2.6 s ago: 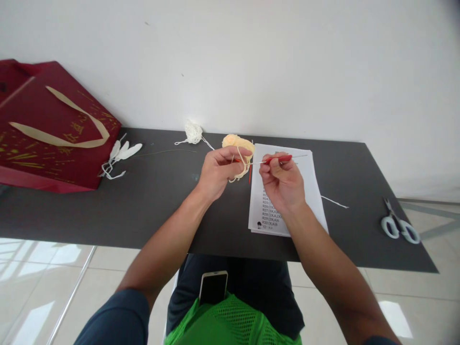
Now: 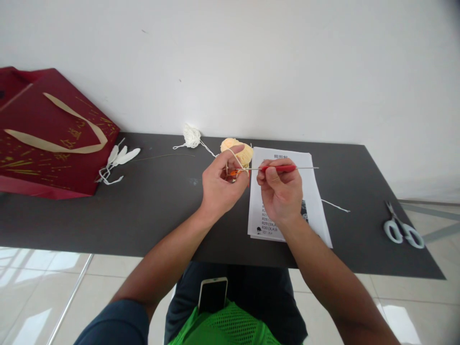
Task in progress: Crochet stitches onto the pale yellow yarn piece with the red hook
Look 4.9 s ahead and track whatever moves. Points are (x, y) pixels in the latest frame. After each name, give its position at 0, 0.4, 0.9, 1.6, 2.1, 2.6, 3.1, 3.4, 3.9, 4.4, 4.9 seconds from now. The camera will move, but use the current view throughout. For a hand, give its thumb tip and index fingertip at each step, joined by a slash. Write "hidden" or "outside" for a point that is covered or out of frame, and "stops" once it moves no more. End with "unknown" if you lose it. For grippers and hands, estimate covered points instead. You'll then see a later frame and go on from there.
red-handled crochet hook: (279, 169) (287, 170) (285, 174) (269, 184) (265, 187) (277, 171) (279, 183) (287, 169) (283, 165) (275, 165) (274, 164)
pale yellow crochet piece: (243, 171) (242, 170) (242, 168) (237, 163) (239, 161) (242, 163) (240, 166) (241, 169) (240, 170) (240, 166) (242, 166)
orange stitch marker: (233, 173) (232, 173) (231, 171) (230, 164) (230, 161) (231, 162) stops
left hand: (245, 173)/(245, 148) (245, 172)/(242, 148) (243, 170)/(239, 148) (241, 162)/(230, 149) (245, 161)/(236, 144) (248, 164)/(240, 144) (244, 168)/(237, 145) (243, 172)/(242, 148) (245, 173)/(244, 159) (247, 169)/(246, 162) (247, 167)/(242, 142)
right hand: (268, 167)/(274, 167) (273, 166)/(280, 167) (268, 171)/(277, 170) (253, 180)/(258, 177) (251, 183)/(251, 177) (261, 170)/(268, 166) (260, 178)/(266, 176) (267, 169)/(277, 168) (269, 165)/(277, 165) (264, 164)/(270, 164) (264, 163)/(269, 162)

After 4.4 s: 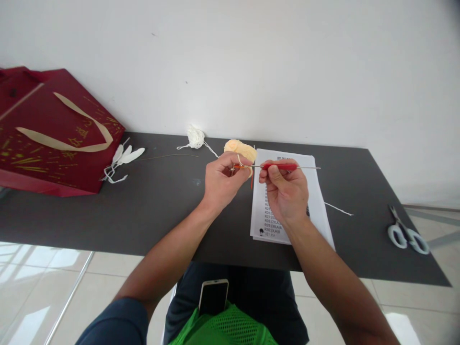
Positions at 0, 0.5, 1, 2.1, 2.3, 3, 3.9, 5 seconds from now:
red-handled crochet hook: (280, 167) (279, 166) (274, 178) (287, 167) (291, 170) (289, 169) (277, 166) (273, 168)
left hand: (252, 170)/(251, 164) (252, 169)/(247, 144) (252, 164)/(244, 148) (250, 168)/(245, 147) (250, 169)/(246, 149) (243, 173)/(253, 160) (250, 171)/(250, 165) (256, 174)/(255, 161)
right hand: (269, 166)/(275, 166) (269, 165)/(274, 164) (260, 174)/(261, 167) (274, 167)/(282, 165) (275, 167)/(283, 167) (275, 167)/(283, 167) (272, 166)/(276, 164) (265, 166)/(269, 166)

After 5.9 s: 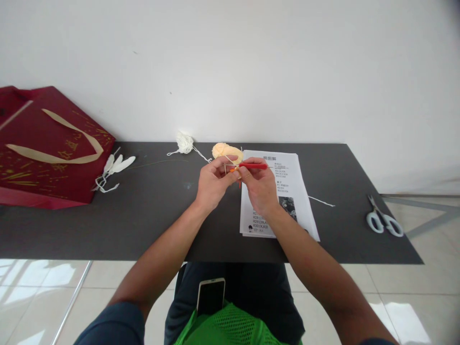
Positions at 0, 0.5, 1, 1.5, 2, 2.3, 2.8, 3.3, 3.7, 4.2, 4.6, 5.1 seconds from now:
red-handled crochet hook: (253, 165) (256, 168) (257, 167) (255, 171) (253, 174) (254, 175) (259, 173) (259, 174) (258, 175) (256, 178) stops
left hand: (242, 173)/(237, 159) (239, 174)/(236, 159) (241, 176)/(240, 161) (238, 176)/(238, 161) (238, 169)/(229, 155) (237, 172)/(234, 158) (237, 175)/(238, 167) (239, 177)/(241, 167) (239, 177)/(240, 170) (238, 174)/(232, 161) stops
right hand: (240, 168)/(245, 164) (241, 170)/(246, 166) (241, 170)/(249, 167) (239, 172)/(245, 169) (243, 168)/(243, 160) (239, 171)/(240, 167) (240, 169)/(244, 167) (241, 174)/(245, 170) (241, 175)/(244, 170) (238, 172)/(240, 171) stops

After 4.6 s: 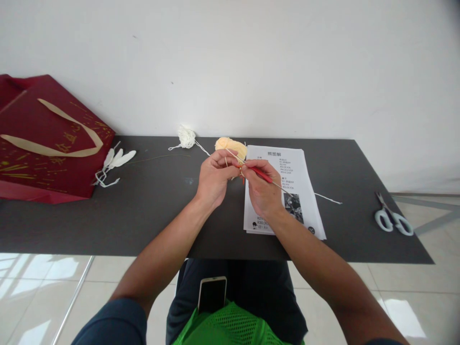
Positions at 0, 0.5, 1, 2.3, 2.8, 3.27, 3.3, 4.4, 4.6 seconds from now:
orange stitch marker: (239, 167) (238, 166) (237, 166) (239, 168) (239, 173) hidden hidden (235, 199) (235, 199)
left hand: (242, 171)/(237, 156) (239, 168)/(236, 156) (238, 161)/(233, 155) (241, 169)/(242, 152) (240, 174)/(243, 156) (236, 178)/(244, 159) (236, 177)/(243, 159) (241, 164)/(230, 142) (239, 162)/(228, 142)
right hand: (242, 167)/(246, 166) (244, 167)/(244, 164) (243, 168)/(243, 165) (243, 169)/(243, 166) (243, 170)/(241, 168) (244, 169)/(244, 167) (244, 169)/(244, 166) (254, 161)/(247, 159) (247, 166)/(242, 162)

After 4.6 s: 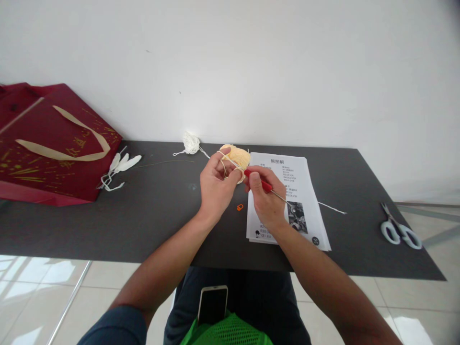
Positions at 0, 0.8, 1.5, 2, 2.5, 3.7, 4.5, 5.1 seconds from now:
red-handled crochet hook: (259, 180) (262, 175) (273, 172) (276, 172) (276, 175) (262, 192) (272, 168) (278, 168)
left hand: (243, 170)/(233, 150) (240, 169)/(228, 147) (238, 169)/(227, 146) (237, 171)/(226, 146) (237, 170)/(223, 145) (243, 167)/(223, 146) (246, 168)/(231, 149) (241, 172)/(228, 146)
right hand: (251, 174)/(246, 170) (251, 172)/(254, 168) (265, 167)/(264, 170) (266, 168)/(267, 170) (263, 172)/(264, 171) (245, 186)/(245, 178) (260, 167)/(263, 167) (264, 167)/(266, 168)

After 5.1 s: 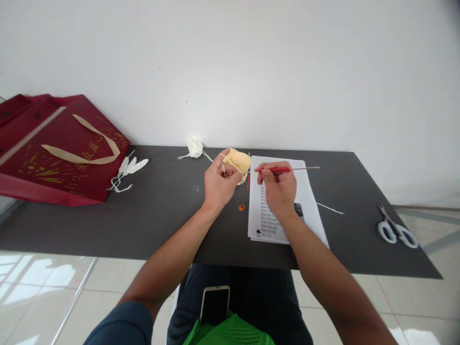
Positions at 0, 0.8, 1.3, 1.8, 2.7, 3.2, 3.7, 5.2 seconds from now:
red-handled crochet hook: (276, 170) (268, 166) (267, 167) (267, 168) (274, 168) (276, 172) (277, 173) (263, 171)
pale yellow crochet piece: (241, 173) (240, 171) (242, 171) (241, 172) (242, 177) (235, 188) (231, 190) (244, 172)
left hand: (242, 173)/(230, 150) (244, 173)/(236, 153) (246, 172)/(235, 151) (244, 174)/(235, 151) (247, 180)/(241, 151) (241, 188)/(252, 164) (236, 191)/(254, 174) (249, 171)/(233, 146)
right hand: (263, 169)/(266, 170) (265, 161)/(262, 164) (264, 163)/(260, 166) (263, 164)/(261, 167) (272, 166)/(270, 170) (270, 172)/(269, 174) (274, 176)/(269, 176) (258, 167)/(257, 169)

